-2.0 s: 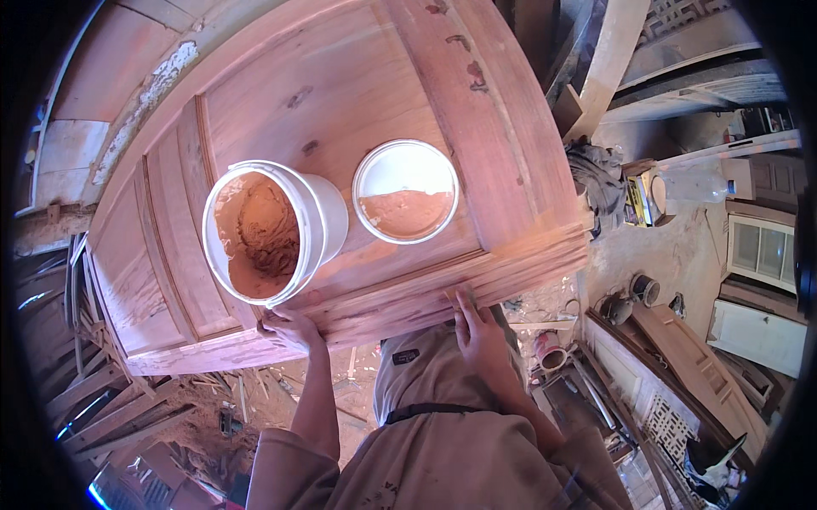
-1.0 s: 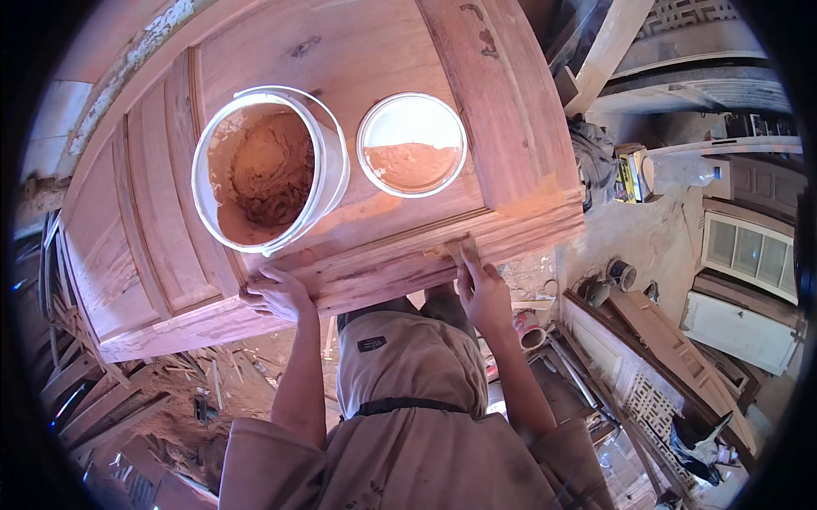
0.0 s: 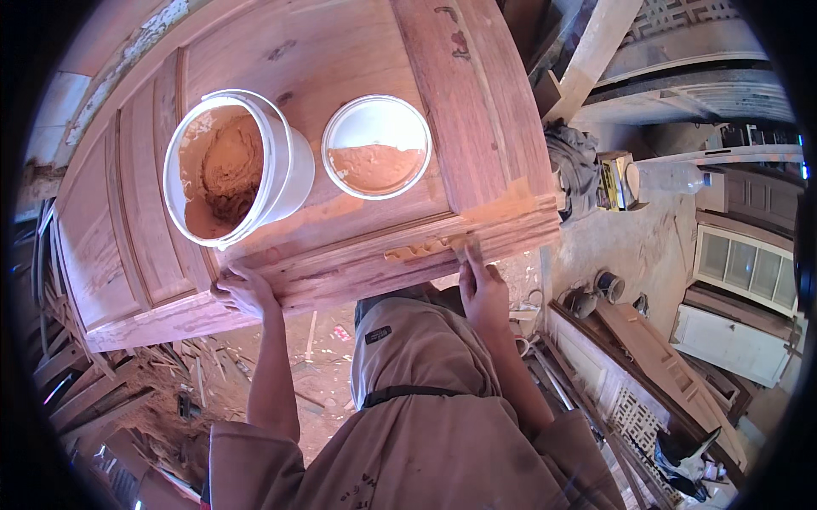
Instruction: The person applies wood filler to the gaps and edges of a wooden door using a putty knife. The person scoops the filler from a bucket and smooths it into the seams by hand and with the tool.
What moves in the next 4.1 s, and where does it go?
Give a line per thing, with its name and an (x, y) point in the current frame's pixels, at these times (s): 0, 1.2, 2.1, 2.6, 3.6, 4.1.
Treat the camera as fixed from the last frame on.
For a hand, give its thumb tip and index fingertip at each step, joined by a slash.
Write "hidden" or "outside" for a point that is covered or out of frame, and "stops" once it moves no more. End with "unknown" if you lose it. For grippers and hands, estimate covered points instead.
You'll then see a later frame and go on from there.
small metal putty knife: (467, 247) (507, 229) (537, 234) (399, 254) (544, 203) (480, 222)
right hand: (461, 267)/(465, 240) (503, 249)/(508, 224) (531, 251)/(527, 228) (410, 272)/(395, 258) (547, 228)/(538, 206) (479, 241)/(483, 217)

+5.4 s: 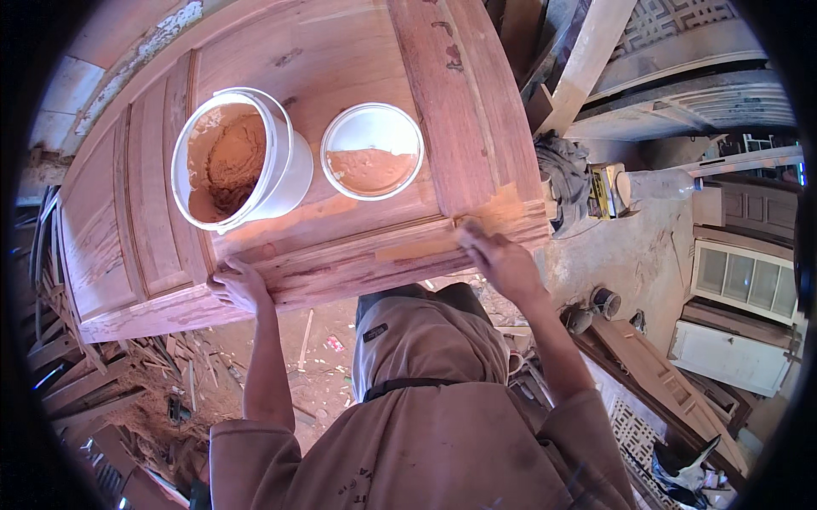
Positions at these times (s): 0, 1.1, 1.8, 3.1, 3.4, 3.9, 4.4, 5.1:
small metal putty knife: (468, 233) (513, 226) (480, 227) (527, 266) (516, 241) (511, 231) (523, 224) (533, 231)
left hand: (228, 257)/(216, 274) (231, 261)/(220, 276) (230, 259)/(218, 275) (234, 262)/(215, 269) (244, 273)/(225, 275) stops
right hand: (477, 251)/(474, 227) (518, 239)/(512, 220) (485, 243)/(474, 228) (535, 282)/(527, 269) (517, 254)/(526, 231) (508, 248)/(512, 228) (519, 242)/(523, 221) (531, 245)/(535, 225)

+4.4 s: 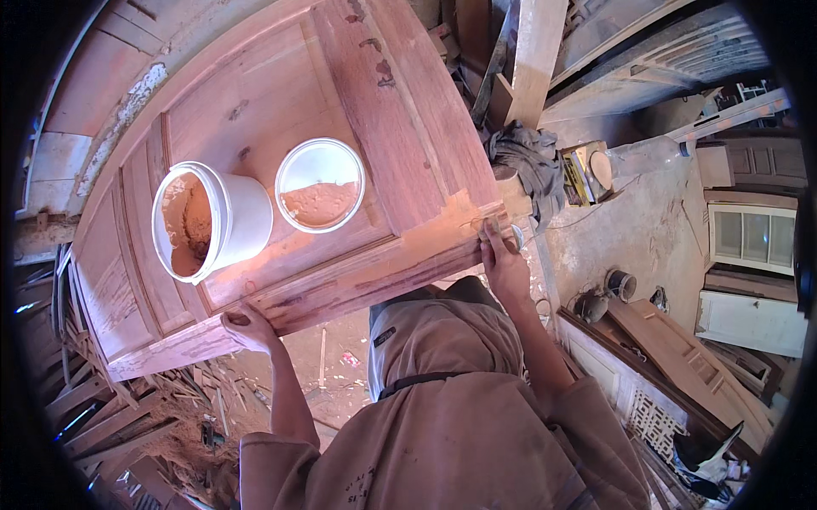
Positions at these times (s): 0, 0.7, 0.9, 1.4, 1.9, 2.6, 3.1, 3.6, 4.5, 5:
small metal putty knife: (489, 228) (501, 234) (501, 228) (503, 235) (507, 254) (508, 235) (512, 247) (487, 250) (459, 236) (524, 219)
right hand: (486, 247)/(489, 224) (500, 249)/(503, 227) (506, 244)/(507, 222) (505, 249)/(506, 227) (506, 266)/(511, 241) (509, 251)/(514, 227) (511, 261)/(515, 238) (485, 265)/(490, 242) (470, 253)/(458, 231) (532, 227)/(523, 212)

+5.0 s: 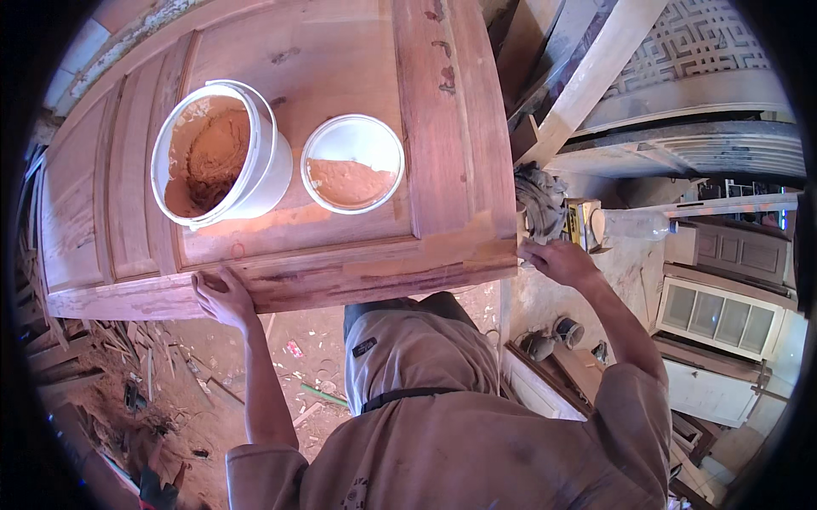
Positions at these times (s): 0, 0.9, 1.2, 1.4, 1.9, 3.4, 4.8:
small metal putty knife: (526, 251) (505, 253) (518, 246) (510, 239) (502, 229) (507, 271) (463, 288)
right hand: (533, 261)/(526, 245) (502, 278)/(510, 258) (518, 262)/(518, 243) (514, 251)/(512, 237) (514, 246)/(511, 235) (508, 287)/(513, 268) (473, 308)/(473, 284)

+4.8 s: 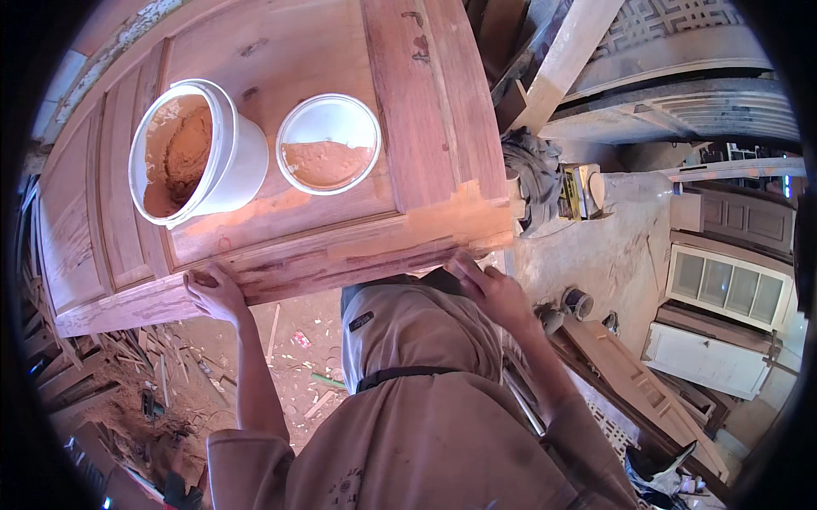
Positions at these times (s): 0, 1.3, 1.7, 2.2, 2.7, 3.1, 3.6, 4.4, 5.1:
small metal putty knife: (457, 263) (455, 246) (447, 256) (424, 266) (460, 238) (477, 249) (461, 254) (431, 263) (398, 276)
right hand: (470, 284)/(467, 258) (457, 266)/(460, 244) (448, 275)/(451, 249) (432, 285)/(429, 257) (464, 255)/(460, 238) (483, 261)/(485, 241) (459, 280)/(464, 256) (423, 285)/(430, 258) (411, 298)/(407, 270)

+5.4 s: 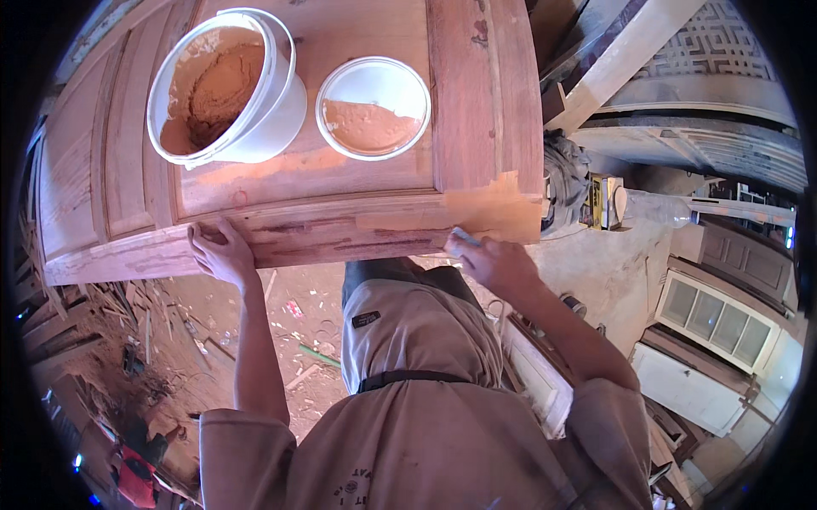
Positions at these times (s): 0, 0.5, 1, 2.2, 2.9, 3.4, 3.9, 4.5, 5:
small metal putty knife: (461, 241) (529, 228) (456, 250) (458, 249) (439, 267) (429, 248) (400, 254) (386, 251) (370, 250)
left hand: (220, 218)/(194, 226) (220, 217)/(195, 224) (220, 217)/(195, 226) (222, 215)/(195, 223) (160, 214)/(146, 220) stops
right hand: (463, 260)/(451, 239) (528, 242)/(526, 226) (451, 273)/(462, 248) (456, 264)/(454, 247) (434, 287)/(445, 260) (421, 271)/(433, 245) (395, 273)/(409, 247) (376, 268)/(390, 242) (372, 277)/(368, 250)

